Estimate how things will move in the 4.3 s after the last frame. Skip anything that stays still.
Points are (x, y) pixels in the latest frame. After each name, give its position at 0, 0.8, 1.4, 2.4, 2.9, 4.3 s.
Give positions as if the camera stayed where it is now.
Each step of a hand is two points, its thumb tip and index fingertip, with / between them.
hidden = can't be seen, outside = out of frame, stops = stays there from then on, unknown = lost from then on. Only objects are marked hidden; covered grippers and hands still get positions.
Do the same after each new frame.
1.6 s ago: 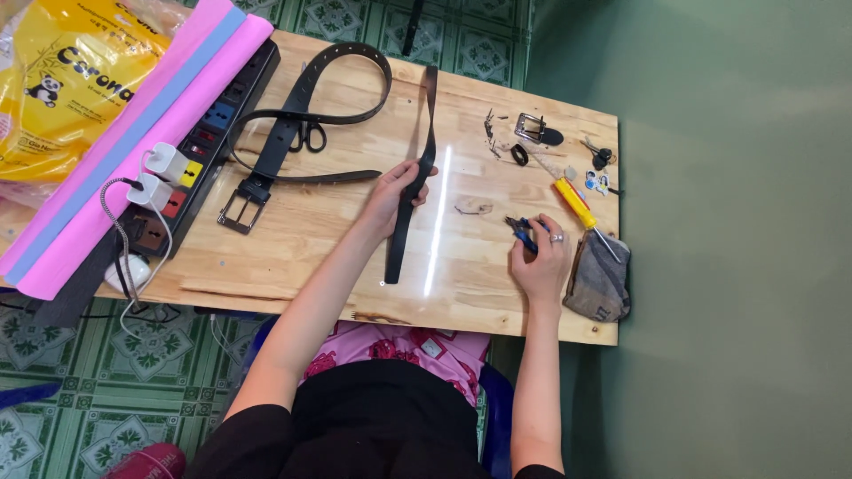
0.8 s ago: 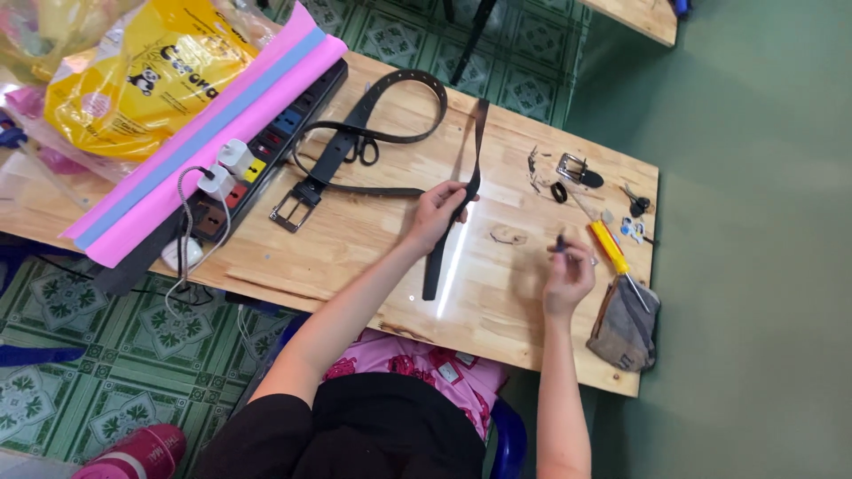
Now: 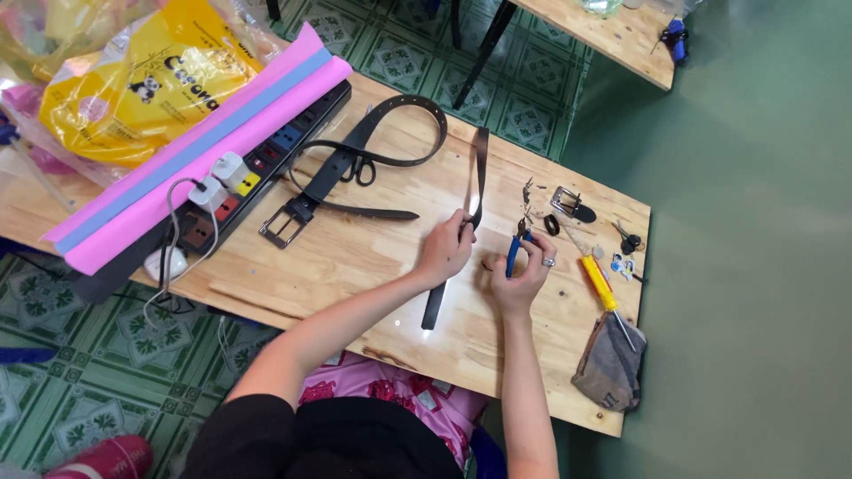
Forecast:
blue-handled cutting pliers: (516, 246) (544, 249) (547, 252) (510, 250) (511, 253) (498, 259)
left hand: (468, 226)/(471, 226) (467, 227)/(467, 220) (469, 229)/(472, 216) (478, 233)/(489, 226) stops
right hand: (502, 253)/(519, 243) (537, 247)/(530, 257) (531, 244)/(538, 248) (495, 251)/(499, 247) (490, 255)/(497, 250) (500, 253)/(502, 241)

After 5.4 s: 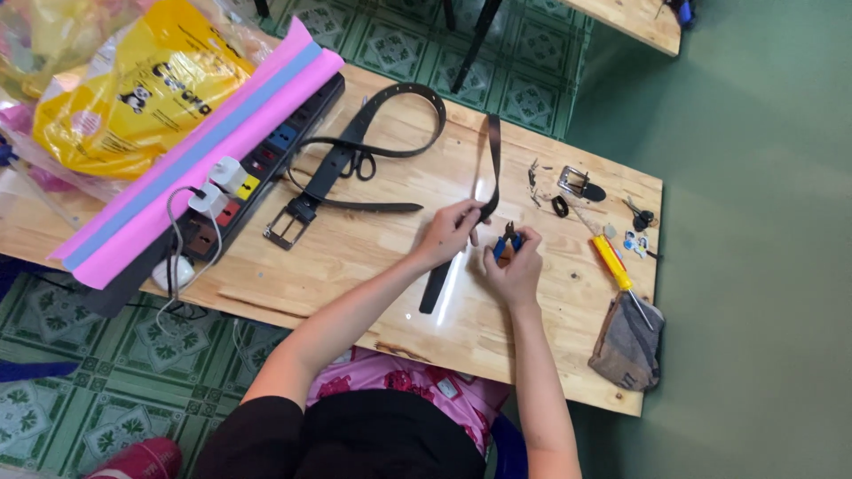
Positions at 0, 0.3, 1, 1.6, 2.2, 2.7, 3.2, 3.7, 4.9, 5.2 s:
right hand: (487, 248)/(517, 232) (494, 239)/(513, 216) (496, 233)/(519, 211) (496, 232)/(514, 215) (497, 232)/(517, 213) (496, 232)/(513, 216) (499, 230)/(519, 212) (498, 231)/(514, 216) (494, 230)/(511, 216) (498, 229)/(517, 212)

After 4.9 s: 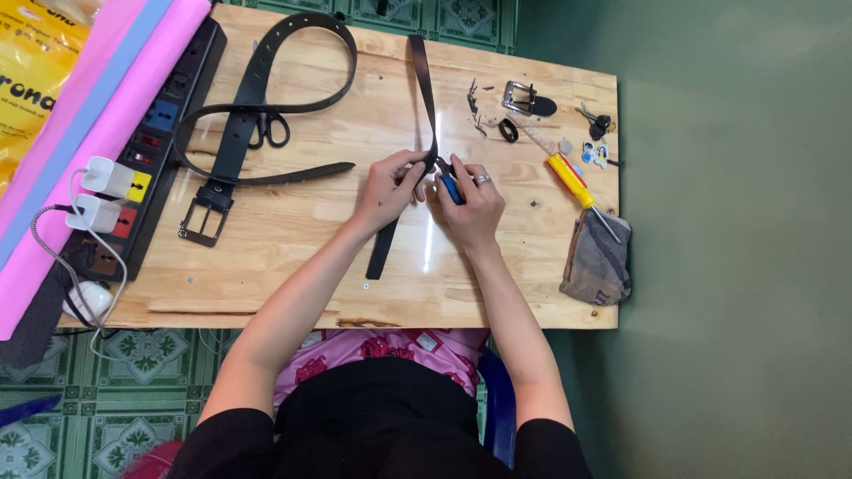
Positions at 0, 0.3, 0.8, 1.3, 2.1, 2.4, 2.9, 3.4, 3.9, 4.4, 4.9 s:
left hand: (419, 165)/(432, 157) (415, 163)/(429, 153) (408, 151)/(420, 149) (410, 159)/(424, 148) (435, 175)/(427, 165) stops

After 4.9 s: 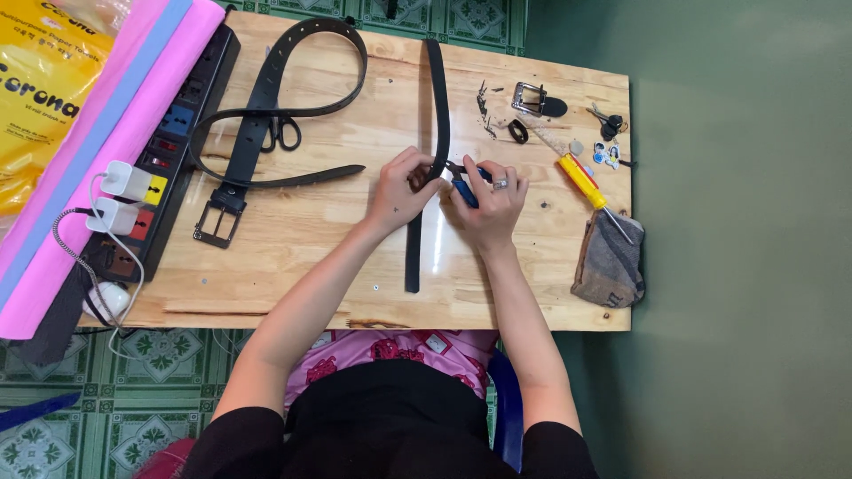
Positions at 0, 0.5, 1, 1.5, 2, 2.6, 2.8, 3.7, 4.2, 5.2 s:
black leather strap without buckle: (438, 164) (438, 164) (440, 165) (436, 164) (444, 171) (436, 163) (435, 161) (433, 162) (435, 163) (410, 154)
blue-handled cutting pliers: (465, 181) (464, 183) (465, 182) (470, 180) (472, 181) (475, 180) (463, 181) (456, 182) (461, 181) (487, 173)
left hand: (440, 180)/(439, 164) (441, 183)/(439, 166) (440, 184)/(438, 168) (440, 183)/(438, 165) (429, 170)/(443, 171) (423, 173)/(440, 159) (418, 174)/(434, 164) (417, 175)/(436, 166) (420, 176)/(438, 164) (432, 174)/(421, 152)
right hand: (457, 179)/(464, 159) (451, 178)/(464, 162) (454, 180)/(461, 160) (462, 177)/(472, 158) (460, 180)/(469, 163) (463, 180)/(473, 160) (447, 185)/(456, 162) (445, 178)/(450, 162) (446, 182)/(454, 161) (476, 173)/(494, 153)

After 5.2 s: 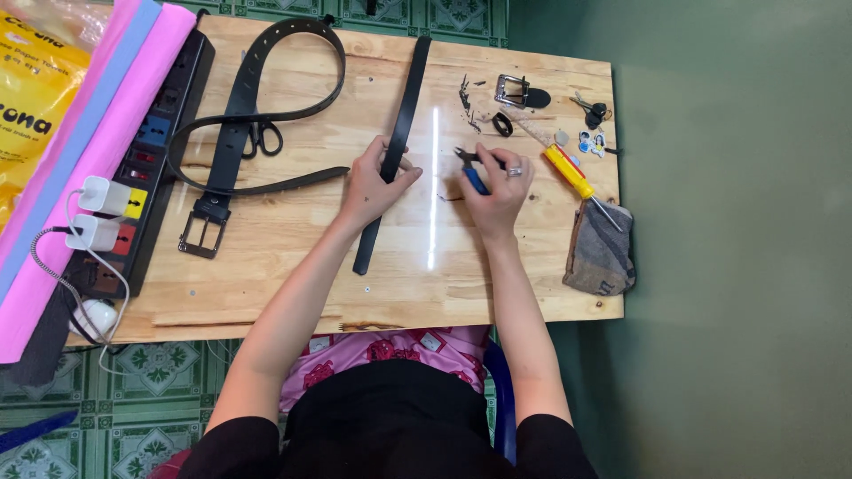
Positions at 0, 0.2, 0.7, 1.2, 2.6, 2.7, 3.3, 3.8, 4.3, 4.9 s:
black leather strap without buckle: (394, 153) (392, 153) (385, 154) (385, 149) (370, 141) (388, 141) (411, 143) (409, 142) (394, 147) (393, 145)
blue-handled cutting pliers: (473, 168) (448, 175) (457, 170) (477, 161) (451, 156) (434, 148) (353, 123) (337, 125) stops
left hand: (417, 172)/(405, 151) (423, 178)/(405, 150) (412, 164)/(397, 146) (399, 150)/(396, 143) (373, 154)/(377, 146) (387, 172)/(385, 159) (410, 198)/(407, 176) (401, 194)/(402, 172) (390, 177)/(394, 162) (388, 172)/(392, 156)
right hand: (462, 169)/(479, 148) (437, 178)/(446, 157) (454, 171)/(456, 151) (468, 165)/(484, 144) (452, 174)/(455, 165) (436, 161)/(437, 154) (336, 141)/(364, 131) (383, 141)/(382, 130) (544, 144)/(541, 142) (536, 136)/(534, 129)

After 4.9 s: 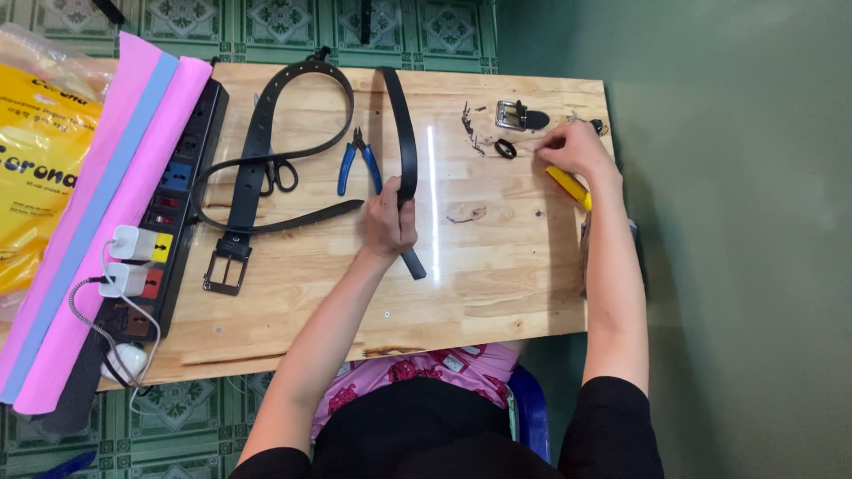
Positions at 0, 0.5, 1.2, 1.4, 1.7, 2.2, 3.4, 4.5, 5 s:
black leather strap without buckle: (409, 176) (355, 171) (357, 163) (361, 165) (361, 168) (370, 168) (399, 180) (388, 181) (383, 181)
clear plastic tube with long thin tip: (545, 149) (454, 220) (457, 199) (460, 183) (466, 173) (467, 162) (444, 197) (463, 229) (491, 213)
left hand: (405, 202)/(408, 186) (349, 188)/(366, 172) (352, 174)/(369, 166) (357, 175)/(368, 163) (358, 173)/(368, 160) (375, 170)/(375, 160) (438, 204)/(419, 194) (426, 192)/(406, 188) (422, 182)/(401, 185)
right hand: (541, 155)/(538, 148) (455, 229)/(452, 220) (456, 203)/(457, 197) (467, 195)/(467, 187) (461, 176)/(461, 169) (469, 175)/(474, 164) (455, 194)/(458, 173) (459, 221)/(450, 203) (488, 208)/(477, 191)

